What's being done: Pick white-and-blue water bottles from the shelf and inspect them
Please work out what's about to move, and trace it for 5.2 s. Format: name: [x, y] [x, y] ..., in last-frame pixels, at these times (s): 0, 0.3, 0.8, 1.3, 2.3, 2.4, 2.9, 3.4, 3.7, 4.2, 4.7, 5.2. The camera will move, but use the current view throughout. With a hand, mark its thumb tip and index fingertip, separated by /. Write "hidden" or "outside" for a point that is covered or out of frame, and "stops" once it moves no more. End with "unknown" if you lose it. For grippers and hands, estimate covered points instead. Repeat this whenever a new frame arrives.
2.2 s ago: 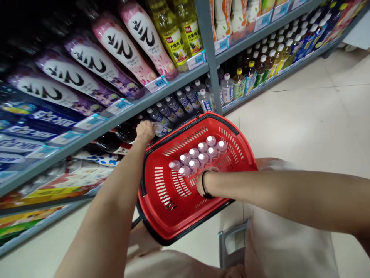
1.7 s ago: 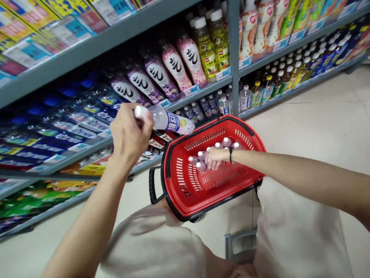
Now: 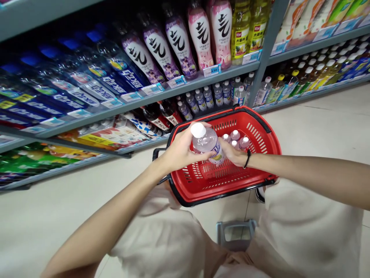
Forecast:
white-and-blue water bottle: [209, 144] [207, 145] [207, 143] [195, 135] [190, 133] [190, 133] [189, 136] [186, 143] [185, 143] [188, 143] [183, 145] [188, 142]
left hand: [215, 154]/[210, 127] [214, 154]/[209, 128] [211, 146]/[203, 123] [184, 114]/[184, 119] [172, 113]/[174, 116] [170, 113]/[172, 117] [168, 114]/[171, 115] [169, 114]/[168, 113] [167, 117]/[168, 114] [168, 117]/[172, 119] [158, 115]/[165, 120] [165, 118]/[173, 119]

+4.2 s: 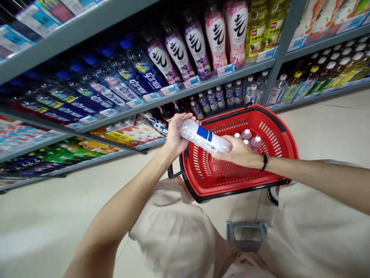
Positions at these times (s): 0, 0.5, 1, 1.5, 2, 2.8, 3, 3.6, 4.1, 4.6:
white-and-blue water bottle: [203, 137] [199, 139] [203, 137] [198, 141] [197, 142] [199, 148] [200, 149] [210, 150] [205, 134] [209, 134]
left hand: [186, 112]/[189, 115] [178, 111]/[184, 116] [184, 113]/[190, 115] [178, 111]/[189, 115] [179, 108]/[187, 117] [186, 117]/[194, 125] [191, 121]/[197, 129] [204, 122]/[210, 132] [186, 116]/[193, 123] [187, 114]/[190, 124]
right hand: [210, 156]/[216, 144] [209, 153]/[211, 150] [211, 157]/[219, 140] [207, 160]/[210, 155] [207, 165]/[206, 155] [205, 169]/[209, 155] [208, 171]/[210, 158] [217, 173]/[218, 162] [215, 133]/[216, 142] [222, 128]/[218, 144]

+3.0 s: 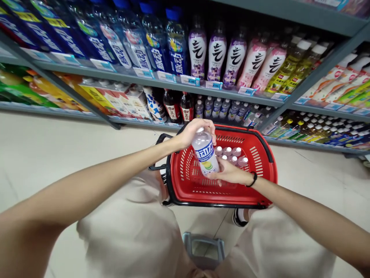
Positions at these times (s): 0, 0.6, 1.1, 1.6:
white-and-blue water bottle: [205, 153] [212, 157] [211, 140] [214, 141]
left hand: [212, 124]/[212, 134] [220, 130]/[220, 141] [198, 115]/[202, 125] [200, 114]/[199, 124]
right hand: [205, 178]/[205, 165] [209, 182]/[210, 171] [225, 143]/[218, 151] [229, 141]/[218, 154]

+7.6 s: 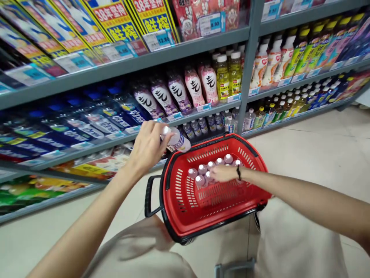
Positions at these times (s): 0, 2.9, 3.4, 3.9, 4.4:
white-and-blue water bottle: [176, 140] [208, 182] [217, 205] [196, 176] [187, 171]
left hand: [171, 134]/[168, 129] [217, 193]/[211, 168] [229, 225]/[228, 199] [191, 169]/[193, 162] [178, 152]/[181, 157]

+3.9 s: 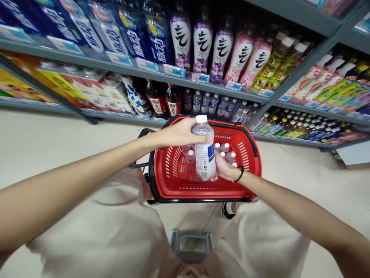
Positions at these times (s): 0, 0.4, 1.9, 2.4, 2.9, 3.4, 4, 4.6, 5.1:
white-and-blue water bottle: [204, 149] [198, 140] [201, 132] [207, 129] [206, 129] [206, 128] [205, 124] [205, 127] [211, 130]
left hand: [212, 140]/[211, 134] [199, 117]/[196, 124] [196, 102]/[197, 110] [194, 101]/[195, 111] [190, 101]/[188, 112] [191, 102]/[191, 110] [195, 108]/[194, 109] [197, 105]/[196, 113] [216, 124]/[213, 109]
right hand: [209, 146]/[193, 164] [208, 143]/[194, 160] [207, 157]/[208, 140] [215, 153]/[226, 132] [222, 148]/[230, 135] [214, 152]/[228, 132] [223, 133]/[217, 138] [228, 129]/[212, 147] [225, 140]/[207, 150]

